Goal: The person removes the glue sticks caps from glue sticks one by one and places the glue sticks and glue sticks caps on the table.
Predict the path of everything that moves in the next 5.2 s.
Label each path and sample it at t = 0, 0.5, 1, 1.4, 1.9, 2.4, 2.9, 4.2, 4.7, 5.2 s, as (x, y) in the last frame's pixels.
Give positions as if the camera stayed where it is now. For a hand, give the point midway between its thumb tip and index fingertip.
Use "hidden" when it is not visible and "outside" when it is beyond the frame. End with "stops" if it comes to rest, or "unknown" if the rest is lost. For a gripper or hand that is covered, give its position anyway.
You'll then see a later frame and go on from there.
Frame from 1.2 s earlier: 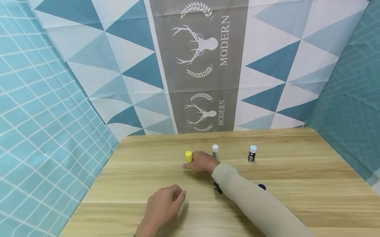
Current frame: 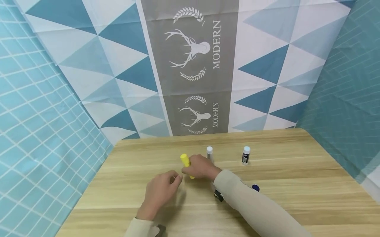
yellow glue stick: (189, 169) (188, 173) (192, 182) (199, 194) (201, 197) (198, 191) (198, 192) (201, 187) (204, 188) (207, 187)
left hand: (177, 179) (179, 170) (179, 176) (184, 184) (188, 187) (183, 187) (182, 187) (188, 181) (174, 171) (169, 171)
right hand: (184, 172) (181, 178) (184, 189) (189, 201) (188, 203) (192, 201) (192, 203) (191, 195) (198, 196) (202, 195)

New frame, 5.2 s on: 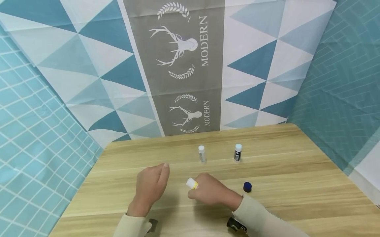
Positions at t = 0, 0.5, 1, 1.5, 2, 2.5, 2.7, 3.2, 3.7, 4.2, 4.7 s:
yellow glue stick: (197, 188) (198, 187) (197, 187) (198, 190) (198, 189) (198, 190) (199, 190) (200, 191) (196, 188) (192, 177) (181, 167)
yellow glue stick cap: hidden hidden (166, 178) (168, 181) (172, 182) (172, 186) (173, 186) (173, 188) stops
left hand: (158, 175) (162, 177) (164, 179) (171, 181) (173, 186) (174, 191) (174, 191) (173, 192) (173, 192) (172, 189) (171, 191)
right hand: (193, 197) (192, 196) (190, 195) (191, 196) (190, 195) (190, 196) (190, 197) (192, 198) (184, 194) (180, 181) (172, 171)

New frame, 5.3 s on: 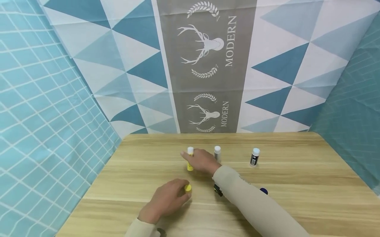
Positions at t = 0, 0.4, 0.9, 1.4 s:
left hand: (186, 191) (188, 192) (188, 191) (189, 182)

